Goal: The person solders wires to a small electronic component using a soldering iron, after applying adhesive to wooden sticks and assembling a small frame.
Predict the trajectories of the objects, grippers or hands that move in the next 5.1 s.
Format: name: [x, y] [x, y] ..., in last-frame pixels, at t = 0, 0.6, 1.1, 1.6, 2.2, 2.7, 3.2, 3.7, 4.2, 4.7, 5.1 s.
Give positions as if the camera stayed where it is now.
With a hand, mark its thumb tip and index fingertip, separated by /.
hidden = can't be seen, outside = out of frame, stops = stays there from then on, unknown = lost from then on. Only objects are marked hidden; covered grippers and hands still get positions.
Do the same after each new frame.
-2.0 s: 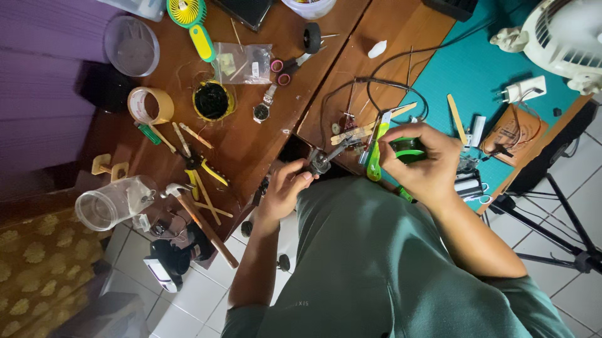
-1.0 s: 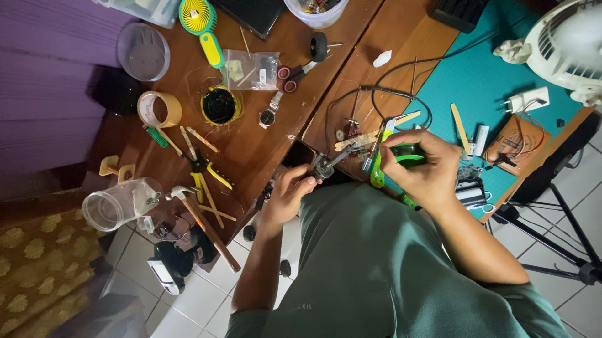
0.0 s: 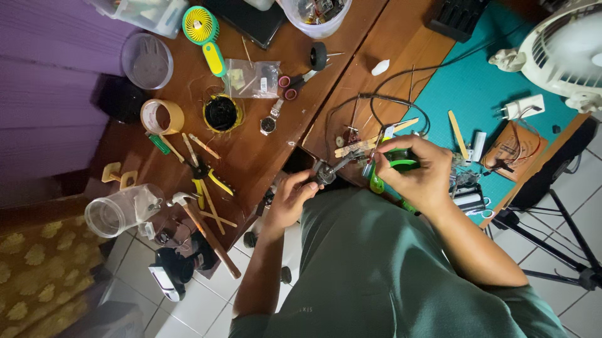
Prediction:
soldering iron: [325, 175] [309, 167] [301, 157] [299, 154] [297, 150] [318, 177] [356, 188] [357, 184] stops
green solder wire spool: [402, 161] [417, 122] [412, 128] stops
motor assembly with wooden stick frame: [357, 146] [357, 146] [357, 146] [357, 158] [384, 151] [423, 181] [430, 188] [427, 186] [422, 184] stops
left hand: [314, 187]/[315, 174] [311, 169]/[311, 156] [313, 157]/[312, 150] unknown
right hand: [377, 156]/[382, 148] [408, 119]/[413, 115] [378, 146]/[395, 151] [368, 156]/[374, 155] [426, 138]/[407, 130] [412, 186]/[435, 169] [424, 182]/[450, 171] [424, 182]/[448, 169] [421, 182]/[442, 167] [418, 180]/[437, 166] [418, 180]/[437, 165]

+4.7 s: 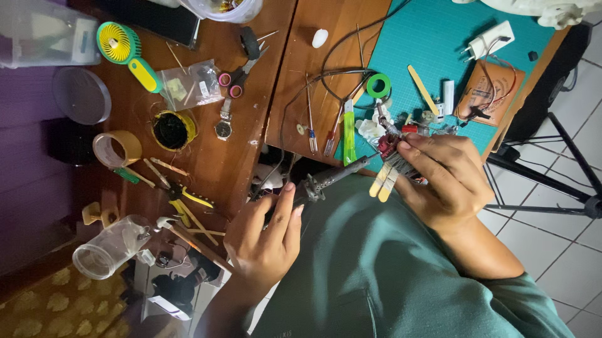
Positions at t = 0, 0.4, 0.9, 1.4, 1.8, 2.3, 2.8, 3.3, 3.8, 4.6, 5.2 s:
soldering iron: [311, 188] [311, 186] [311, 187] [309, 185] [307, 185] [248, 171] [237, 169] [305, 155] [297, 149] [263, 164] [253, 169]
motor assembly with wooden stick frame: [396, 160] [396, 158] [394, 157] [396, 156] [394, 155] [383, 142] [408, 144] [345, 168] [339, 166] [337, 143] [343, 121]
left hand: [298, 207]/[290, 186] [299, 206]/[291, 185] [299, 204]/[291, 184] [298, 204]/[289, 183] [293, 205]/[285, 185] [251, 186]/[238, 176] [251, 178]/[246, 180] [322, 171]/[318, 158] [316, 160]/[309, 164] [288, 171]/[278, 175] [274, 172]/[270, 176]
right hand: [390, 161]/[405, 143] [390, 161]/[405, 142] [389, 159]/[403, 139] [387, 157]/[403, 138] [387, 161]/[404, 141] [369, 156]/[376, 131] [382, 168]/[388, 137] [348, 184]/[340, 160] [347, 177]/[343, 157] [345, 152]/[350, 135] [366, 159]/[366, 125]

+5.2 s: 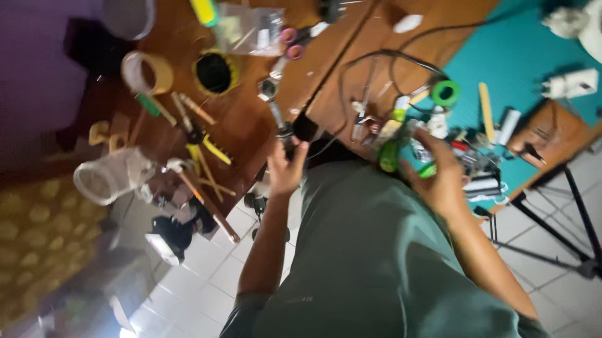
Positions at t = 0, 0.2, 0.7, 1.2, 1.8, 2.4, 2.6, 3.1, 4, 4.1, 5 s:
soldering iron: [284, 133] [282, 135] [272, 136] [258, 173] [251, 185] [252, 189] [246, 167] [317, 92] [325, 99] [324, 98] [358, 107]
motor assembly with wooden stick frame: [384, 131] [384, 131] [384, 131] [384, 131] [384, 131] [384, 131] [384, 131] [384, 131] [373, 117] stops
left hand: [304, 143]/[298, 146] [301, 146]/[296, 147] [290, 145]/[285, 147] [265, 167]/[265, 161] [272, 171]/[274, 166] [270, 177]/[271, 169] [266, 164]/[269, 157] [313, 103]/[309, 91] [317, 106]/[316, 96] [318, 105]/[316, 95] [354, 112]/[351, 109]
right hand: [404, 160]/[419, 127] [440, 151]/[450, 132] [438, 154]/[443, 144] [243, 150]/[245, 148] [213, 140]/[218, 154] [224, 142]/[227, 141] [290, 132]/[285, 115] [375, 119]/[377, 112] [370, 118]/[377, 115] [373, 119]/[377, 117] [358, 127]/[362, 123]

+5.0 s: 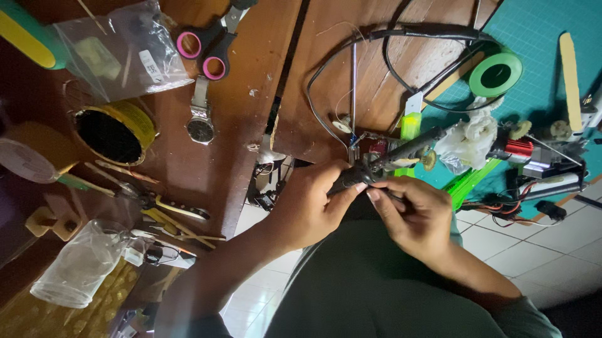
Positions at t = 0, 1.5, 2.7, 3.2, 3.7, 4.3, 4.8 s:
soldering iron: [367, 171] [315, 159] [317, 159] [319, 155] [320, 154] [324, 155] [324, 151]
motor assembly with wooden stick frame: [393, 153] [396, 137] [394, 133] [393, 132] [396, 138] stops
left hand: [361, 186]/[355, 175] [303, 176]/[300, 156] [303, 176]/[297, 154] [301, 172]/[299, 148] [301, 172]/[299, 145] stops
right hand: [374, 191]/[379, 182] [421, 138]/[423, 128] [411, 135]/[411, 125] [413, 139]/[409, 130] [420, 147]/[413, 136] stops

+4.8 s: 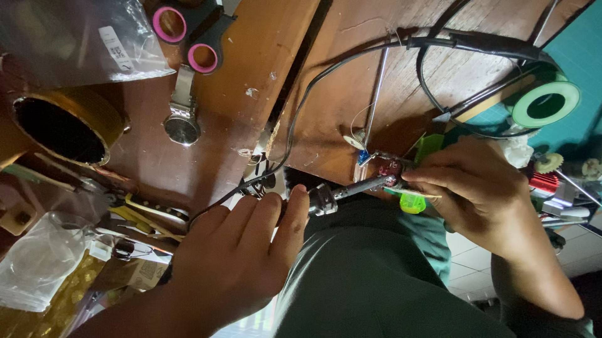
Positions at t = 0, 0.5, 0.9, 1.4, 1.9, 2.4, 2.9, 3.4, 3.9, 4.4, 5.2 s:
motor assembly with wooden stick frame: [396, 175] [394, 172] [391, 169] [390, 167] [389, 167] [392, 166] [396, 165] [398, 161] [401, 165] stops
left hand: [292, 217]/[297, 188] [294, 212]/[296, 187] [288, 215]/[290, 188] [290, 206]/[294, 187] [293, 203]/[288, 188] [298, 205]/[274, 204] [287, 204]/[289, 189] [291, 211]/[294, 187] [283, 217]/[290, 186] [279, 218]/[288, 185] [276, 217]/[286, 183]
right hand: [420, 187]/[415, 176] [419, 186]/[412, 178] [422, 191]/[411, 185] [398, 196]/[403, 179] [394, 191]/[397, 175] [396, 186]/[399, 170] [400, 186]/[402, 170] [403, 184]/[408, 168] [405, 188]/[412, 173] stops

